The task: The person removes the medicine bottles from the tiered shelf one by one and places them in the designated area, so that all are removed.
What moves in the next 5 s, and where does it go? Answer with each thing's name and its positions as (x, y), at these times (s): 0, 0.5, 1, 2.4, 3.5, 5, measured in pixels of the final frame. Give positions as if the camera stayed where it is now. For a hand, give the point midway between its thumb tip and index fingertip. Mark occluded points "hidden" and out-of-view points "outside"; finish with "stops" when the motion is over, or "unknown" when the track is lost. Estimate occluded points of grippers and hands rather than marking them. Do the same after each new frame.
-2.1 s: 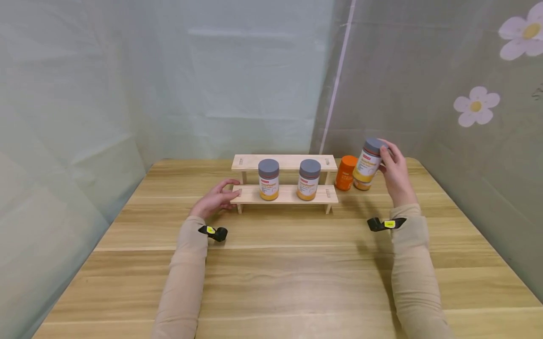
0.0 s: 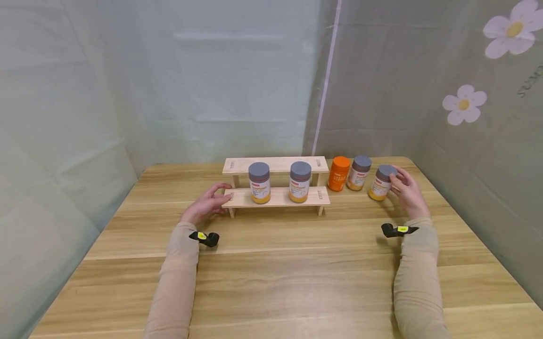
gray-capped bottle with white and yellow label: (382, 183) (385, 181) (385, 180) (378, 173) stops
right hand: (383, 171) (392, 170) (387, 168) (382, 161) (380, 147) (346, 151)

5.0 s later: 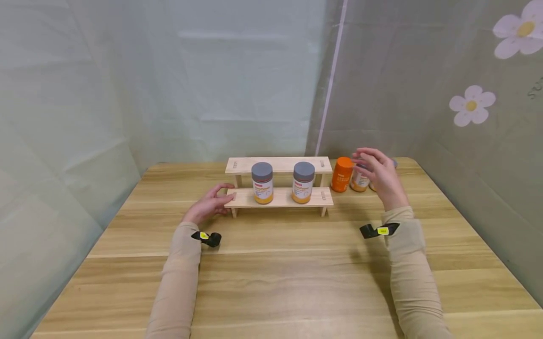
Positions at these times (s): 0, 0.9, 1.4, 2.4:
right hand: (350, 151) (331, 156) (327, 158) (319, 163)

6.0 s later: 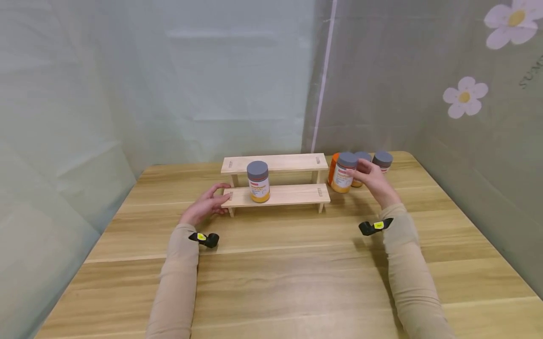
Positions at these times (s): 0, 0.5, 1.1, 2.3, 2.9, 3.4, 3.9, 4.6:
gray-capped bottle with white and yellow label: (344, 172) (345, 178) (344, 185) stops
right hand: (341, 164) (339, 171) (338, 178) (351, 157) (349, 149) (327, 154) (307, 158) (278, 160)

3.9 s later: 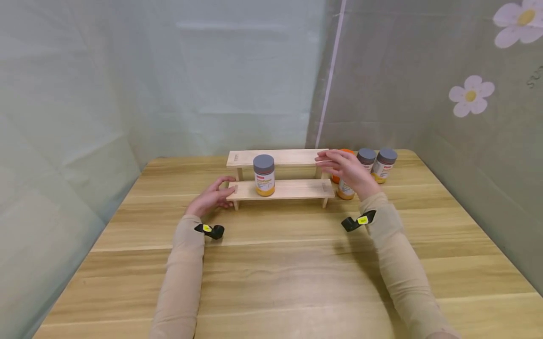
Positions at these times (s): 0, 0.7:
right hand: (314, 153) (284, 154)

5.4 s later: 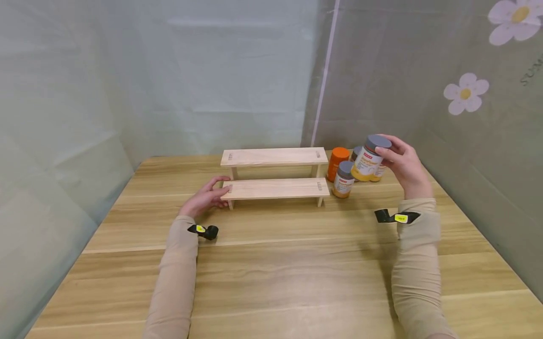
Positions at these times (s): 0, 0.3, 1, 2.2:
gray-capped bottle with white and yellow label: (370, 157) (376, 159) (381, 165) (369, 178)
right hand: (368, 143) (376, 144) (378, 152) (366, 166)

